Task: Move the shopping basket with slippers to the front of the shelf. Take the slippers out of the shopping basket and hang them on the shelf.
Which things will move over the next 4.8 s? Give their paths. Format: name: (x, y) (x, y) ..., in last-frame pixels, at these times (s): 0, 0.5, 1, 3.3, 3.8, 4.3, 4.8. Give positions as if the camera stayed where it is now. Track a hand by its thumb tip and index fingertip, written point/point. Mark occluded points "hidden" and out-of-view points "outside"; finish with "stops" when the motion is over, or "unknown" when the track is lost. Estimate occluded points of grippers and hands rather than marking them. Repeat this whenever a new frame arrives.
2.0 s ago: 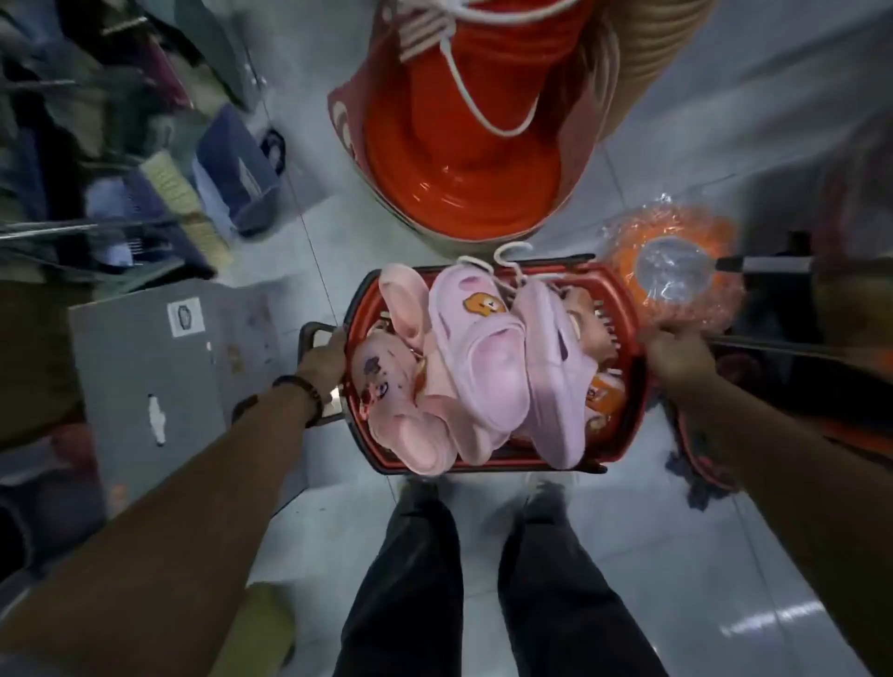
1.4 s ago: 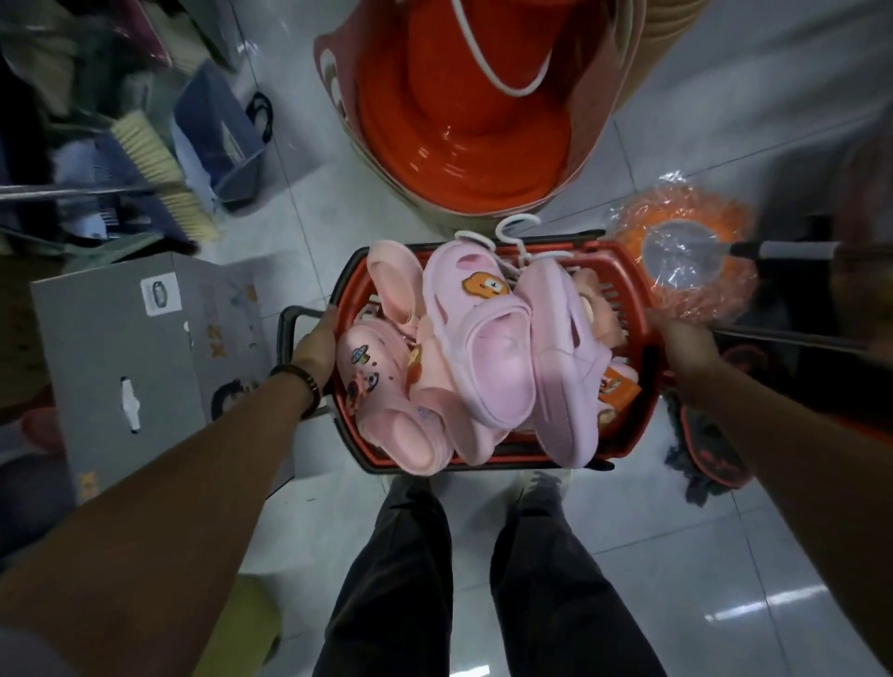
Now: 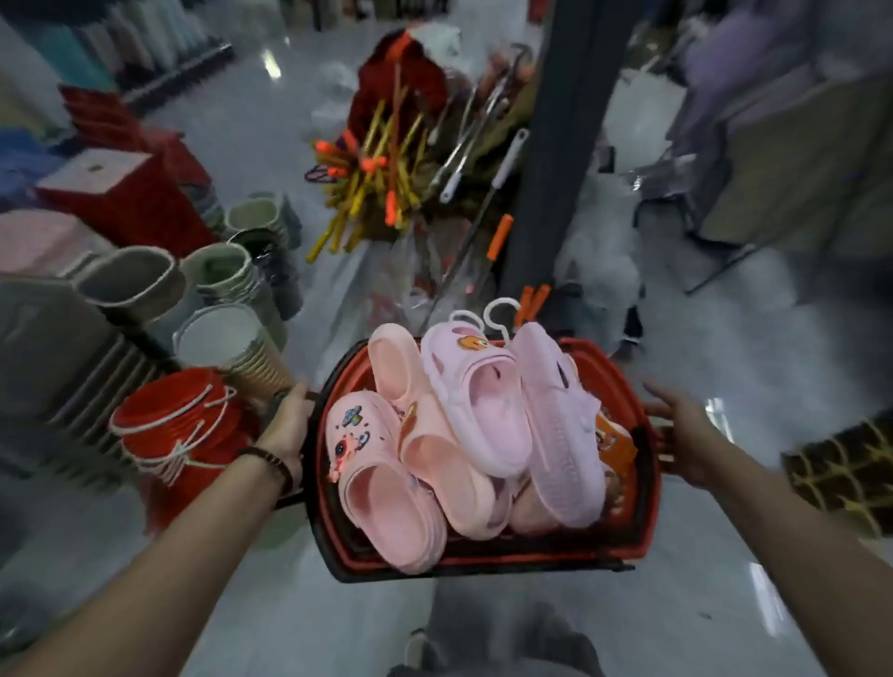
red shopping basket: (483, 458) (845, 584) outside outside outside outside outside
left hand: (313, 378)/(343, 415) (705, 365)/(709, 386) outside outside outside outside unknown
right hand: (644, 387)/(634, 415) outside unknown

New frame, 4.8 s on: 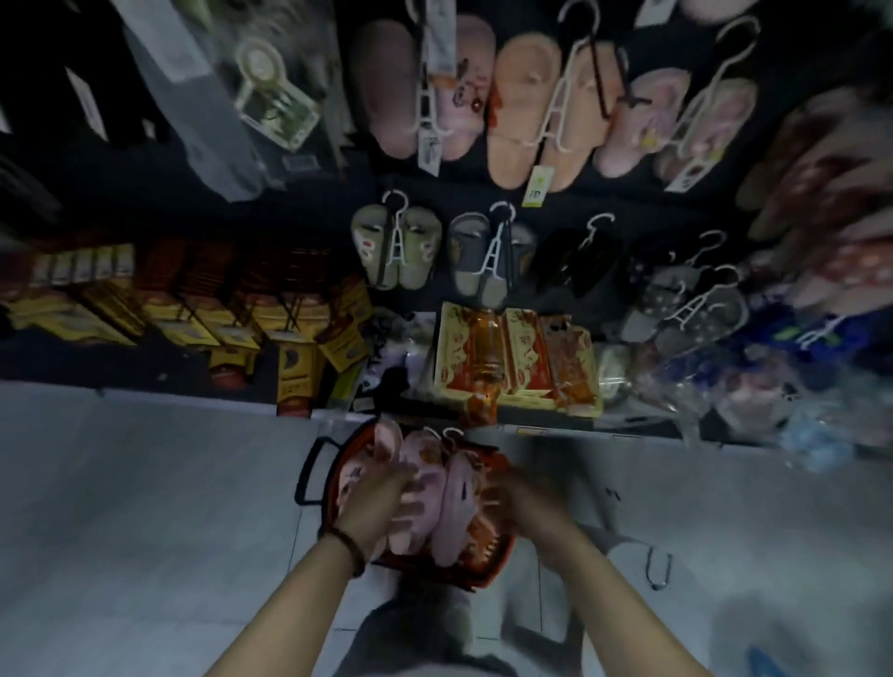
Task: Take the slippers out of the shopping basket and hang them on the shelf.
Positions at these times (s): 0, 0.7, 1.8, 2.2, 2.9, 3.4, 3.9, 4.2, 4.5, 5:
lilac slipper with bear charm: (421, 482) (421, 482) (421, 482) (421, 482) (420, 480) (413, 485) (399, 497) (410, 518) (399, 520) (381, 518)
lilac slipper with cat charms: (456, 508) (456, 508) (456, 508) (456, 508) (455, 508) (455, 499) (457, 494) (448, 503) (441, 506) (431, 505)
left hand: (416, 471)/(425, 477) (414, 379)/(425, 385) (424, 503)/(426, 500) (470, 540)/(466, 536) (431, 510)/(399, 519) (416, 518)/(405, 522) (419, 543)/(407, 540) (424, 565)/(412, 557) (408, 560)/(401, 556) (382, 558)/(388, 553)
right hand: (487, 479)/(481, 488) (441, 389)/(437, 399) (439, 462)/(441, 470) (494, 479)/(490, 481) (467, 491)/(472, 500) (456, 515)/(451, 496) (454, 486)/(457, 460) (445, 490)/(454, 487) (442, 481)/(450, 480) (437, 442)/(439, 429)

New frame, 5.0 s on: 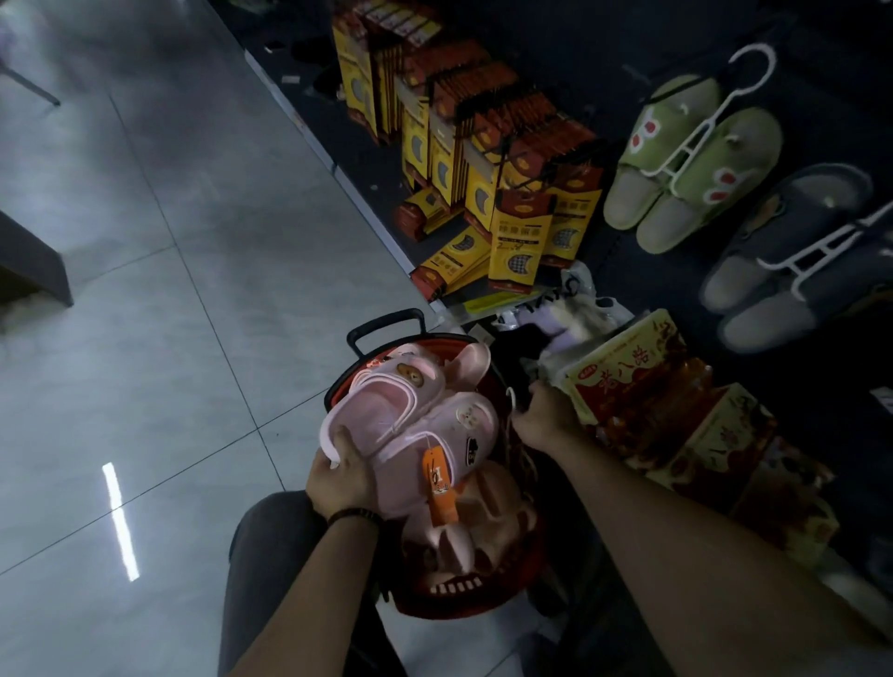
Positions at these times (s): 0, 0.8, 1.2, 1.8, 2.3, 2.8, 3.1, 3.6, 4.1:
lilac slipper with bear charm: (382, 408) (361, 403) (368, 409) (413, 392) (419, 386) (421, 372) (423, 358) (414, 287) (428, 218)
lilac slipper with cat charms: (435, 449) (412, 457) (423, 464) (458, 480) (469, 476) (504, 461) (516, 438) (522, 351) (575, 304)
white plastic slipper hanger: (519, 433) (508, 423) (522, 380) (447, 459) (453, 443) (467, 412) (489, 371) (494, 300) (503, 227)
left hand: (335, 428)/(350, 439) (298, 431)/(311, 439) (311, 434)/(328, 442) (344, 433)/(379, 447) (353, 429)/(385, 438) (336, 430)/(375, 435) (334, 423)/(366, 422) (356, 362)/(372, 370) (449, 316)/(440, 300)
right hand: (511, 409)/(525, 402) (492, 400)/(498, 411) (558, 333)/(564, 351) (520, 371)/(509, 390) (526, 360)/(520, 379) (537, 332)/(541, 368) (578, 284)/(585, 324) (571, 166)/(567, 199) (571, 53)/(559, 94)

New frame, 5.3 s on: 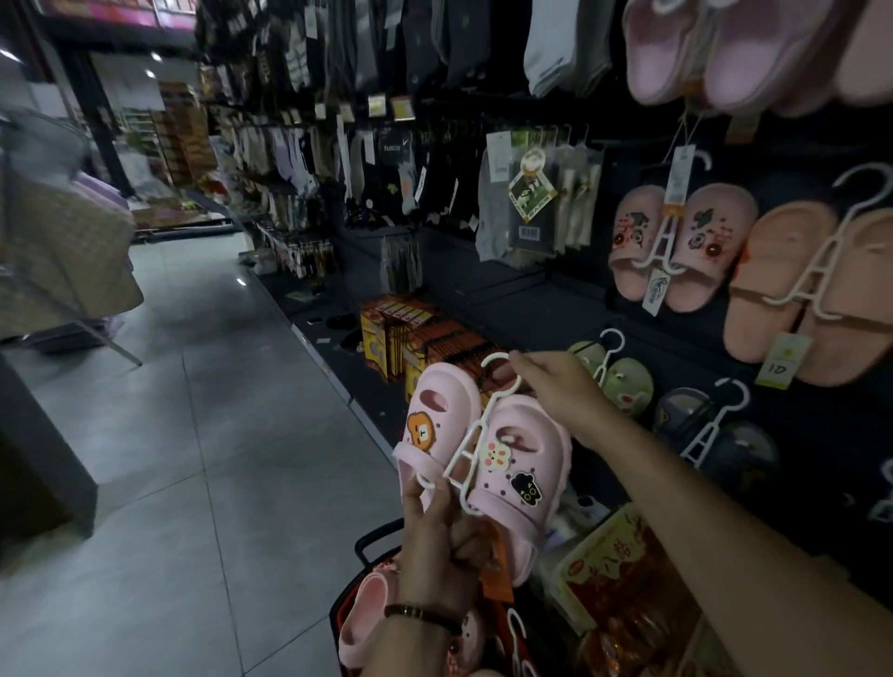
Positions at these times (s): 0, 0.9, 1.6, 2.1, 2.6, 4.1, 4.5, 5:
lilac slipper with bear charm: (440, 426) (546, 141) outside outside (683, 38) hidden hidden hidden
lilac slipper with cat charms: (516, 482) (661, 193) outside outside (800, 33) hidden hidden hidden
white plastic slipper hanger: (474, 436) (591, 153) outside outside hidden hidden hidden hidden
pink clog with cartoon charms: (367, 614) (367, 614) (367, 614) (367, 614) (367, 614) (399, 579) (401, 586) (404, 610)
left hand: (446, 480)/(439, 458) (562, 233)/(570, 233) outside outside (536, 389)/(557, 400) (401, 605)/(390, 608) (401, 605)/(379, 609) (428, 658)/(423, 638)
right hand: (514, 353)/(499, 377) (640, 41)/(633, 31) outside outside (525, 362)/(525, 382) outside outside outside

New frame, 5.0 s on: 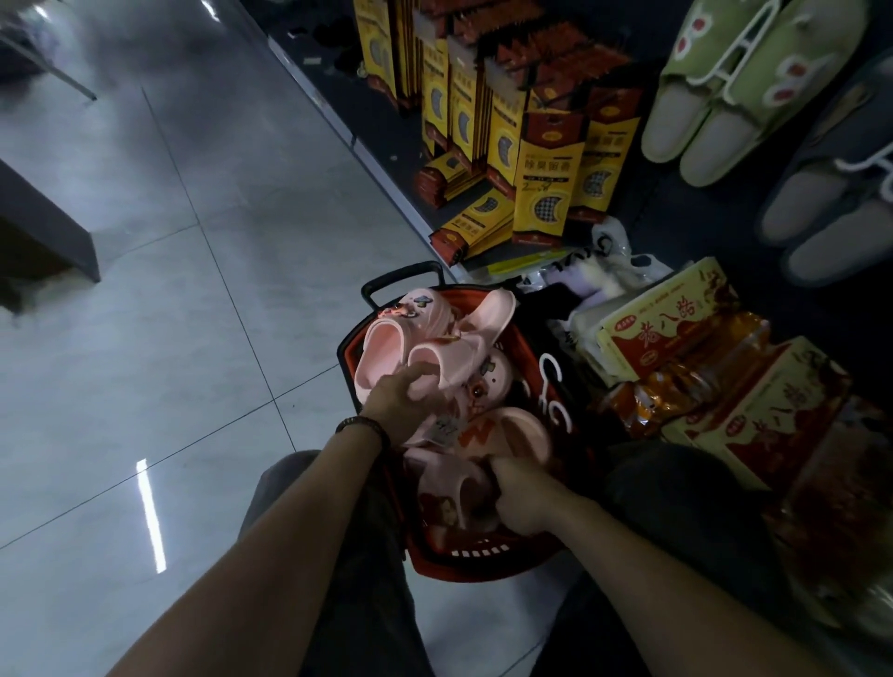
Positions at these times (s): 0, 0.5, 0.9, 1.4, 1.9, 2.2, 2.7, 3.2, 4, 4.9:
pink slipper with girl picture: (446, 363) (437, 371) (471, 372) (455, 354) (407, 355) (403, 354) (406, 352) (454, 360) (454, 360) (470, 362)
pink slipper with girl picture: (449, 491) (491, 431) (508, 440) (484, 423) (455, 402) (449, 400) (452, 399) (490, 427) (493, 422) (508, 432)
white plastic slipper hanger: (550, 384) (550, 384) (550, 384) (550, 384) (549, 371) (553, 388) (575, 328) (465, 403) (472, 395) (482, 397)
left hand: (445, 396)/(439, 378) (422, 395)/(404, 389) (430, 412)/(433, 394) (409, 377)/(406, 369) (374, 373)/(374, 379) (367, 367)/(367, 371) (370, 362)/(376, 371) (427, 385)/(420, 384) (441, 385)/(430, 379) (462, 393)/(447, 374)
right hand: (483, 505)/(474, 473) (550, 402)/(533, 397) (588, 401)/(570, 390) (553, 377)/(543, 369) (557, 346)/(557, 346) (541, 373)/(547, 383) (655, 308)/(654, 297) (549, 355)/(553, 357) (554, 348)/(538, 353) (557, 362)/(562, 372)

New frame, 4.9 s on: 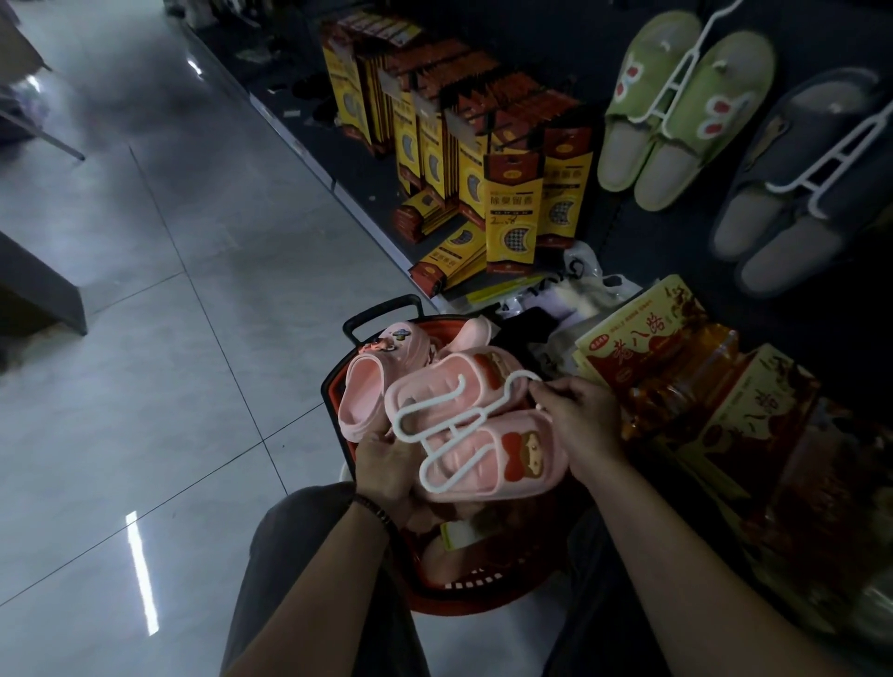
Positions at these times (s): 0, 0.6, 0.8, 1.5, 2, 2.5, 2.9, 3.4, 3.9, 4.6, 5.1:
pink slipper with girl picture: (449, 391) (452, 360) (468, 328) (732, 109) outside hidden hidden hidden hidden hidden hidden
pink slipper with girl picture: (491, 458) (489, 433) (539, 383) (816, 162) outside hidden hidden hidden hidden hidden hidden
white plastic slipper hanger: (460, 424) (500, 380) (530, 341) hidden hidden hidden hidden hidden hidden hidden hidden
left hand: (439, 422)/(425, 405) (399, 386)/(410, 394) (442, 374)/(434, 370) unknown
right hand: (529, 386)/(534, 395) (598, 334)/(593, 339) (617, 247)/(609, 259) unknown

